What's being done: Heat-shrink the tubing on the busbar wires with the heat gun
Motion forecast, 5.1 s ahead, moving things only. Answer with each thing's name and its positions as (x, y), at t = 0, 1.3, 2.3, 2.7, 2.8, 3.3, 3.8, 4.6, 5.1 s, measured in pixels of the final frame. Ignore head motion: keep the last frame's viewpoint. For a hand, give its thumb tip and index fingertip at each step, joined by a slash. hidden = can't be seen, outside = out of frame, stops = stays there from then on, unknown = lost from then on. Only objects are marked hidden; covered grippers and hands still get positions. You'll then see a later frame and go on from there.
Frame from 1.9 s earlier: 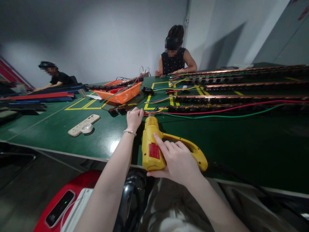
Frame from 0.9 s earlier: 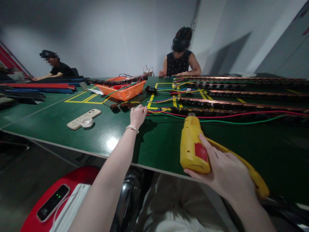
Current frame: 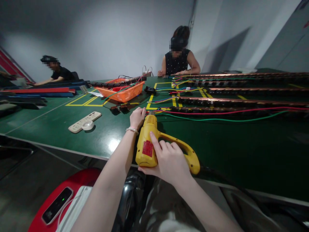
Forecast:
yellow heat gun: (156, 144) (186, 142) (166, 147) (180, 151) (185, 152) (190, 153) (190, 152) (188, 148) (188, 148)
left hand: (145, 108)/(145, 116) (146, 109)/(146, 117) (148, 114)/(147, 121) (149, 115)/(147, 121) (149, 116)/(147, 122) (149, 118)/(148, 115) (147, 113)/(147, 112) (152, 120)/(150, 116) (153, 117)/(151, 119)
right hand: (139, 168)/(152, 133) (170, 161)/(183, 131) (149, 178)/(160, 136) (164, 181)/(173, 138) (168, 181)/(176, 139) (174, 181)/(182, 139) (174, 181)/(183, 139) (171, 173)/(183, 136) (172, 173)/(183, 136)

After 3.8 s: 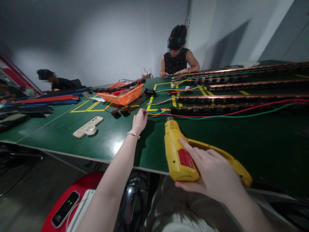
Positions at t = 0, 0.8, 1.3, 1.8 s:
left hand: (147, 114)/(147, 114) (152, 121)/(150, 118) (153, 119)/(151, 120) (153, 116)/(151, 117)
right hand: (176, 182)/(183, 140) (173, 173)/(183, 136) stops

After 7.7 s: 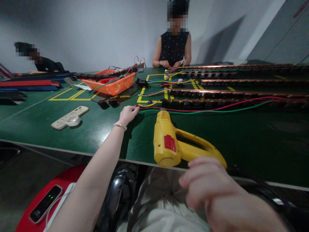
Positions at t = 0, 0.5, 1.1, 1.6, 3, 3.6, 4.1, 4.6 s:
yellow heat gun: (177, 140) (174, 139) (143, 141) (153, 143) (154, 142) (137, 142) (164, 142) (195, 143)
left hand: (139, 107)/(136, 115) (136, 105)/(134, 114) (136, 105)/(133, 114) (136, 104)/(132, 112) (137, 103)/(133, 112) (136, 103)/(133, 113) (134, 103)/(132, 112) (134, 104)/(132, 110)
right hand: (186, 201)/(174, 181) (160, 167)/(169, 123) (127, 170)/(138, 128) (139, 177)/(147, 129) (138, 169)/(150, 129) (121, 171)/(133, 129) (151, 176)/(158, 129) (181, 167)/(192, 128)

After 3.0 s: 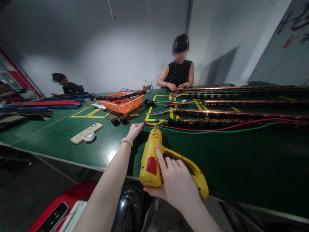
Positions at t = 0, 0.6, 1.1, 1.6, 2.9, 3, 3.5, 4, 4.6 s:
yellow heat gun: (161, 161) (145, 159) (171, 161) (202, 165) (151, 158) (150, 159) (166, 163) (193, 164) (182, 161)
right hand: (145, 189)/(158, 147) (129, 190)/(142, 147) (159, 198)/(165, 148) (189, 190)/(196, 148) (133, 188)/(148, 146) (133, 189)/(148, 146) (151, 200)/(160, 149) (182, 195)/(188, 148) (167, 188)/(178, 148)

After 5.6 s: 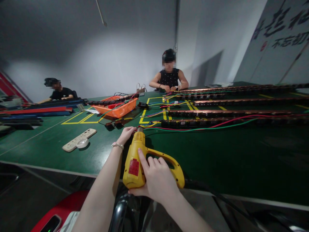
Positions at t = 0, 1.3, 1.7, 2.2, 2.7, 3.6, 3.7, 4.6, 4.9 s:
yellow heat gun: (143, 162) (185, 160) (160, 161) (144, 162) (159, 161) (192, 159) (191, 159) (143, 160) (144, 160)
right hand: (128, 193)/(140, 150) (171, 182)/(182, 148) (145, 190)/(156, 149) (127, 194)/(140, 150) (146, 198)/(153, 148) (181, 186)/(187, 145) (178, 183)/(186, 146) (126, 187)/(140, 149) (127, 190)/(140, 149)

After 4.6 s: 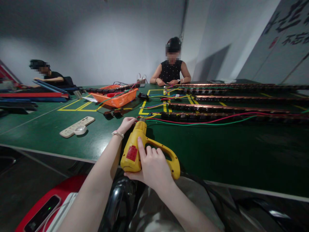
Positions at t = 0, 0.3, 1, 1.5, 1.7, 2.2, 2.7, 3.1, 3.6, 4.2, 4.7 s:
yellow heat gun: (142, 149) (143, 149) (172, 149) (190, 150) (186, 150) (157, 148) (142, 149) (154, 152) (164, 152) (159, 147) (150, 143)
left hand: (137, 120)/(135, 124) (137, 120)/(135, 124) (137, 119)/(136, 124) (137, 119)/(136, 123) (137, 118)/(136, 123) (137, 118)/(136, 123) (137, 119)/(134, 125) (140, 121)/(142, 120) (144, 124)/(143, 122) (144, 121)/(142, 122) (139, 118)/(138, 120)
right hand: (125, 173)/(140, 138) (126, 175)/(140, 138) (158, 175)/(167, 137) (177, 173)/(187, 138) (171, 170)/(182, 138) (142, 173)/(155, 137) (125, 177)/(139, 138) (140, 183)/(149, 140) (152, 184)/(160, 140) (146, 174)/(156, 136) (138, 165)/(146, 133)

